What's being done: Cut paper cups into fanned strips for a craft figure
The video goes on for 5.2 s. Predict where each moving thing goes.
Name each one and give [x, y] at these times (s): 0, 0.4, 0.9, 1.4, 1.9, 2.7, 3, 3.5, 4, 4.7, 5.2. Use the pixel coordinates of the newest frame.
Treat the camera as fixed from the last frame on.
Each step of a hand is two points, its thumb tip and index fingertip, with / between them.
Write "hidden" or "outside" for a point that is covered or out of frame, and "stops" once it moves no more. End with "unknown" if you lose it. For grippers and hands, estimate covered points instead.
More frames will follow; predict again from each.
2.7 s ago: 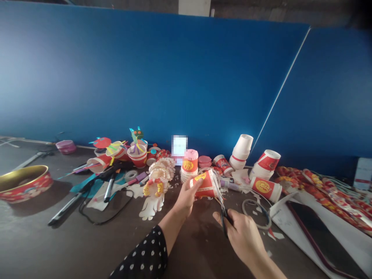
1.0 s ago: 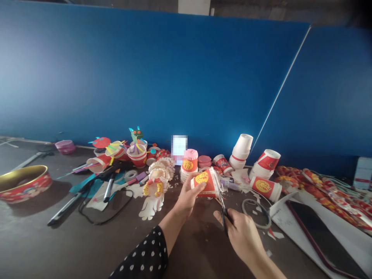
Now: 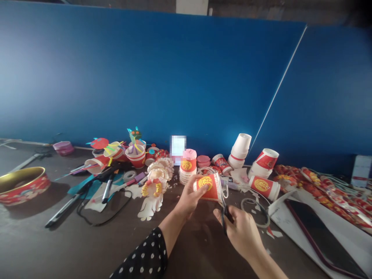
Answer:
red paper cup with gold emblem: [207, 187] [207, 186] [206, 186] [206, 186] [206, 185] [208, 187] [207, 187] [207, 187] [206, 186] [209, 206] hidden
black-handled scissors: [224, 208] [224, 207] [224, 207] [224, 208] [224, 208] [225, 208] [225, 208] [225, 207] [226, 206] [233, 203] [241, 201]
left hand: [209, 185]/[204, 179] [209, 185]/[204, 177] [208, 185]/[204, 177] [207, 184]/[203, 177] [207, 184]/[203, 176] [210, 187]/[206, 179] [210, 186]/[206, 179] [210, 187]/[206, 179] [208, 185]/[204, 178] [200, 179]/[208, 190] unknown
right hand: [217, 212]/[230, 226] [217, 212]/[230, 226] [217, 213]/[232, 227] [217, 212]/[231, 227] [216, 211]/[230, 227] [217, 209]/[230, 226] [217, 210]/[228, 226] [217, 209]/[227, 226] [219, 207]/[228, 225] [223, 204]/[223, 209] [228, 202]/[228, 208]

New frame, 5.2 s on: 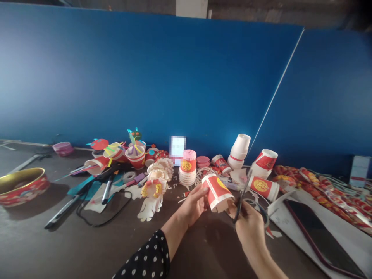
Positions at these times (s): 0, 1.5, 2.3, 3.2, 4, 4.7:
red paper cup with gold emblem: hidden [213, 194] [211, 192] [208, 192] [208, 190] [203, 184]
black-handled scissors: [240, 201] [232, 206] [230, 207] [224, 211] [228, 210] [214, 225]
right hand: [227, 203]/[227, 208] [218, 209]/[223, 217] [214, 213]/[215, 208] [210, 219]/[212, 210] [216, 214]/[217, 207] [203, 235]/[216, 248]

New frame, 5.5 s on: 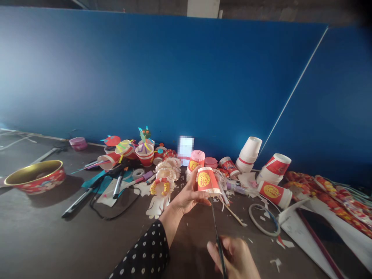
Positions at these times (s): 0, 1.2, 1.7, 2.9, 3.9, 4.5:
red paper cup with gold emblem: [208, 182] [215, 189] [214, 187] [220, 194] stops
black-handled scissors: [218, 239] [222, 229] [223, 227] [226, 223] stops
left hand: [208, 195]/[200, 165] [216, 206]/[209, 170] [216, 205]/[209, 169] [223, 214]/[217, 176] stops
right hand: [207, 240]/[219, 268] [210, 227]/[222, 253] [212, 227]/[223, 251] [216, 222]/[224, 247] [215, 221]/[223, 243] [216, 220]/[224, 244]

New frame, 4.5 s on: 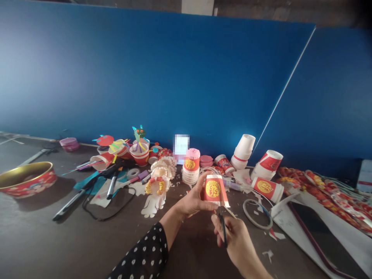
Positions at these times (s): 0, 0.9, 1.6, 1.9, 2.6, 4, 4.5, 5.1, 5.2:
red paper cup with gold emblem: [215, 190] [214, 189] [207, 182] [207, 181] [212, 184] [211, 183] [217, 189] stops
black-handled scissors: [222, 217] [222, 214] [215, 219] [214, 220] [217, 219] [217, 220] [219, 217] stops
left hand: [217, 210]/[212, 172] [216, 204]/[211, 171] [204, 180]/[198, 166] [204, 178]/[197, 166] [209, 183]/[201, 167] [209, 183]/[201, 167] [214, 188]/[209, 170] stops
right hand: [211, 216]/[218, 239] [213, 214]/[219, 238] [206, 223]/[217, 242] [205, 225]/[217, 243] [206, 223]/[217, 242] [207, 221]/[216, 244] [209, 217]/[216, 241] stops

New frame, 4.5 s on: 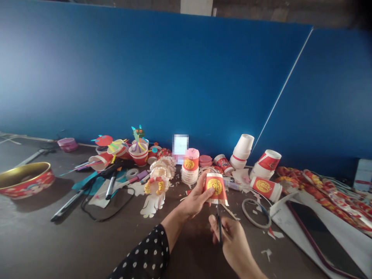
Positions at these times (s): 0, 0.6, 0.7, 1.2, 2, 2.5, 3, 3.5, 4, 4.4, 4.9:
red paper cup with gold emblem: [216, 188] [216, 189] [216, 189] [217, 190] [217, 190] [217, 190] [216, 189] [213, 187] [207, 180] [210, 183] [210, 183]
left hand: [213, 188]/[208, 170] [214, 189]/[209, 170] [215, 189]/[209, 171] [215, 190]/[210, 171] [215, 190]/[211, 171] [215, 189]/[209, 171] [214, 189]/[209, 171] [208, 181]/[212, 177] [202, 176]/[203, 169] [205, 178]/[201, 168] [207, 179]/[202, 169]
right hand: [208, 217]/[216, 240] [210, 216]/[215, 238] [209, 216]/[216, 238] [210, 216]/[214, 235] [210, 215]/[215, 235] [210, 214]/[216, 235] [211, 213]/[216, 235] [208, 217]/[212, 238] [204, 225]/[215, 245] [205, 222]/[216, 243] [205, 222]/[217, 243]

